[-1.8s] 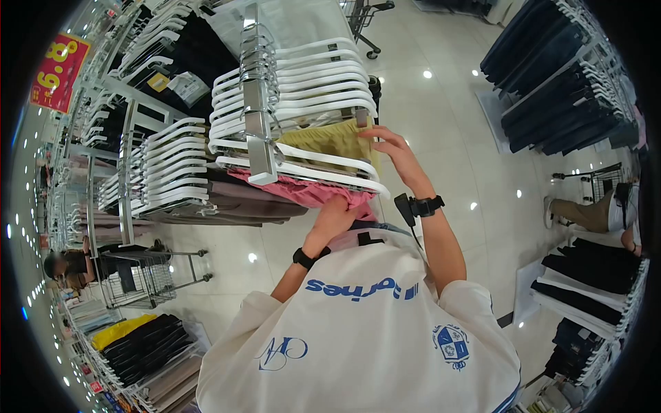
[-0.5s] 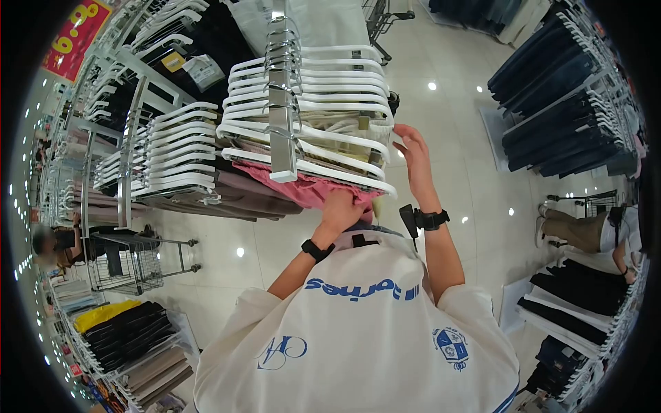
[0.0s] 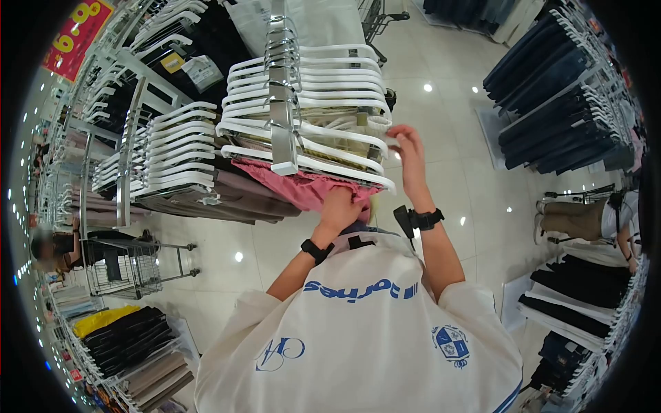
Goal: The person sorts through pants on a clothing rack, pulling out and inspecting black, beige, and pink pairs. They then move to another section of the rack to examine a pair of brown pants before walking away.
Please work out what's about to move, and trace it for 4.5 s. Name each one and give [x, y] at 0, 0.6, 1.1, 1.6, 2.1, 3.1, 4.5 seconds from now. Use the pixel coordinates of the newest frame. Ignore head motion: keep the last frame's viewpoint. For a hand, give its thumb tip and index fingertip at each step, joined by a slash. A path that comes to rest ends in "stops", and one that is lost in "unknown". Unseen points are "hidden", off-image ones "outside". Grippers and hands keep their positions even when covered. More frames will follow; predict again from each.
left hand: [363, 202]/[354, 198] [362, 201]/[354, 197] [363, 198]/[355, 194] [363, 196]/[353, 195] [363, 195]/[352, 194] [355, 200]/[349, 193] [220, 211]/[225, 210]
right hand: [398, 136]/[389, 128] [387, 113]/[392, 105] [388, 107]/[383, 100] [382, 107]/[380, 100] [378, 105]/[379, 92] [384, 73]/[379, 76] [281, 215]/[285, 210]

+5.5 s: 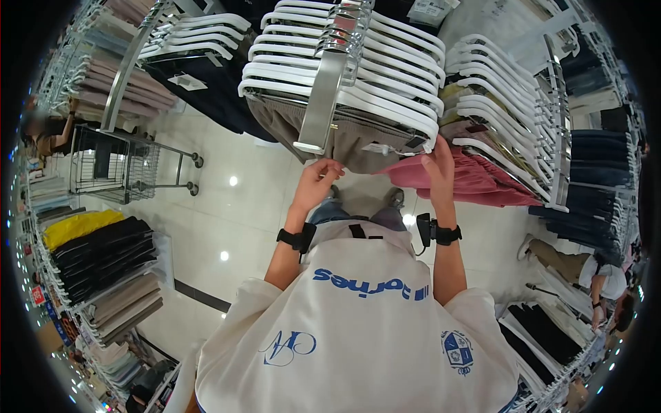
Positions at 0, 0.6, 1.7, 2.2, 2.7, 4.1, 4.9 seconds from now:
brown shorts on white hanger: [336, 136] [336, 136] [336, 136] [326, 136] [320, 142] stops
left hand: [337, 167]/[341, 168] [336, 164]/[341, 161] [354, 188]/[357, 174] [350, 186]/[355, 177] [345, 184]/[349, 176] [334, 181]/[339, 176] [340, 187]/[344, 182]
right hand: [423, 156]/[429, 130] [412, 169]/[420, 146] [434, 160]/[433, 144] [436, 153]/[427, 158] [436, 132]/[440, 118] [442, 121]/[435, 113] [441, 123]/[439, 99]

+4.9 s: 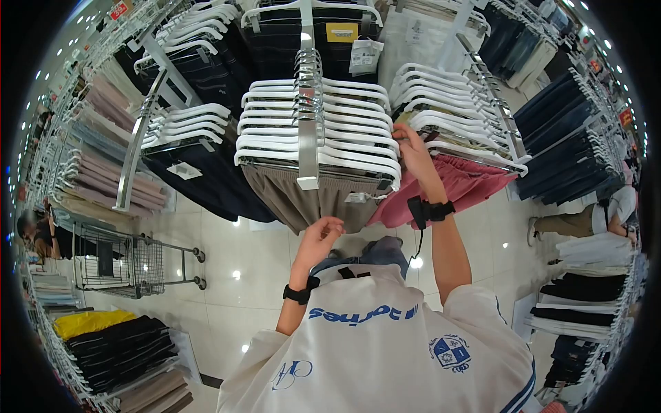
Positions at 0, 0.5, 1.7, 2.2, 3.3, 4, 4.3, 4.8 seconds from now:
brown shorts on white hanger: [312, 194] [312, 194] [312, 194] [312, 194] [305, 192] stops
left hand: [339, 228]/[342, 224] [337, 229]/[340, 225] [329, 231]/[331, 225] [325, 228]/[328, 223] [355, 214]/[350, 222] [360, 202]/[362, 176] [374, 198]/[372, 174] [371, 195]/[370, 170]
right hand: [401, 146]/[393, 128] [397, 142]/[394, 117] [391, 132]/[388, 111] [405, 166]/[403, 152] [396, 192]/[398, 174] [401, 199]/[397, 193] [402, 195]/[396, 181] [407, 191]/[399, 170]

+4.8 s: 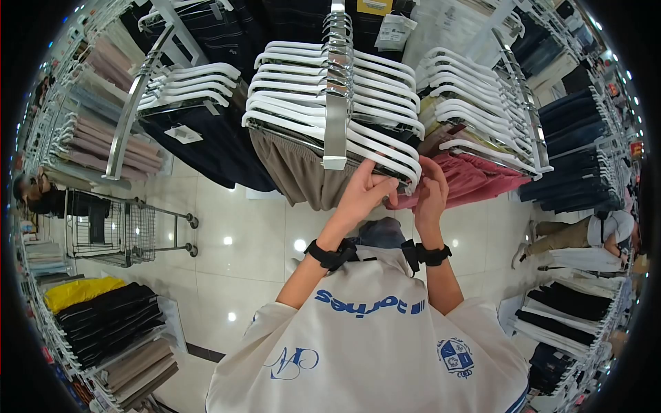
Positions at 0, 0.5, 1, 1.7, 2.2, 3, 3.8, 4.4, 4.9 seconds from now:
left hand: [393, 182]/[394, 153] [402, 185]/[400, 162] [398, 169]/[403, 163] [409, 173]/[407, 164] [406, 166]/[407, 168] [404, 164]/[406, 161] [417, 177]/[406, 165] unknown
right hand: [427, 180]/[422, 157] [431, 167]/[425, 149] [436, 164]/[422, 149] [437, 149]/[428, 132] [434, 150]/[419, 135] [432, 146]/[415, 134] [435, 137]/[415, 131] [426, 125]/[415, 118] [421, 126]/[415, 123]

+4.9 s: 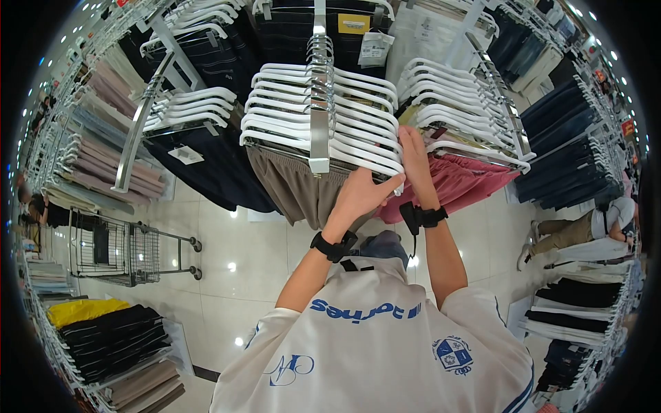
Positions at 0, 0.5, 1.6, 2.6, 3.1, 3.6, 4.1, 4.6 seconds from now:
brown shorts on white hanger: [312, 184] [315, 184] [316, 184] [328, 186] [329, 167] [332, 164] [334, 175] [332, 183]
bunch of dark shorts on white hangers: [321, 113] [322, 113] [325, 114] [325, 108] [323, 92] [325, 92] [326, 97] [325, 99]
left hand: [399, 180]/[389, 173] [399, 180]/[385, 166] [397, 178]/[374, 145] [301, 148]/[289, 104] [301, 123]/[286, 81] [304, 127]/[289, 83] [304, 140]/[290, 94] [301, 143]/[286, 103]
right hand: [403, 132]/[398, 131] [399, 126]/[396, 132] [403, 106]/[395, 108] [362, 152]/[364, 115] [368, 111]/[363, 78] [373, 113]/[364, 81] [378, 126]/[365, 94] [377, 130]/[363, 101]

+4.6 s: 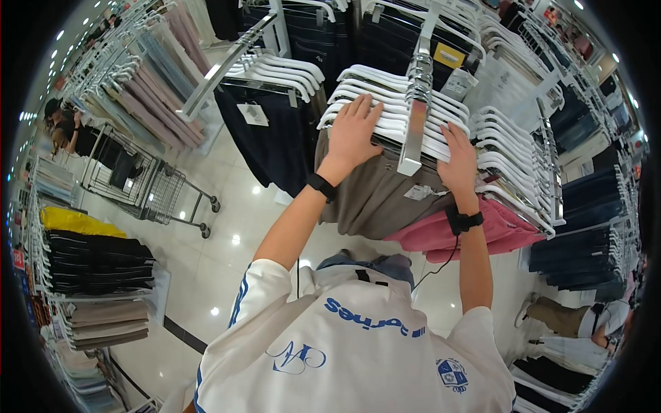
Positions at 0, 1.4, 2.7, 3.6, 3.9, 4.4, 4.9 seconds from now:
brown shorts on white hanger: [380, 191] [352, 179] stops
bunch of dark shorts on white hangers: [405, 114] [385, 104] stops
left hand: [380, 144]/[382, 103] [278, 210]/[282, 204] [242, 147]/[247, 142] [205, 198]/[210, 195] [192, 211]/[197, 209] [188, 220]/[193, 219] [191, 219]/[195, 218]
right hand: [447, 157]/[445, 128] [308, 159]/[302, 150] [282, 96]/[283, 83] [288, 218]/[291, 217] [260, 206]/[263, 206] [233, 199]/[236, 200] [243, 202]/[247, 203]

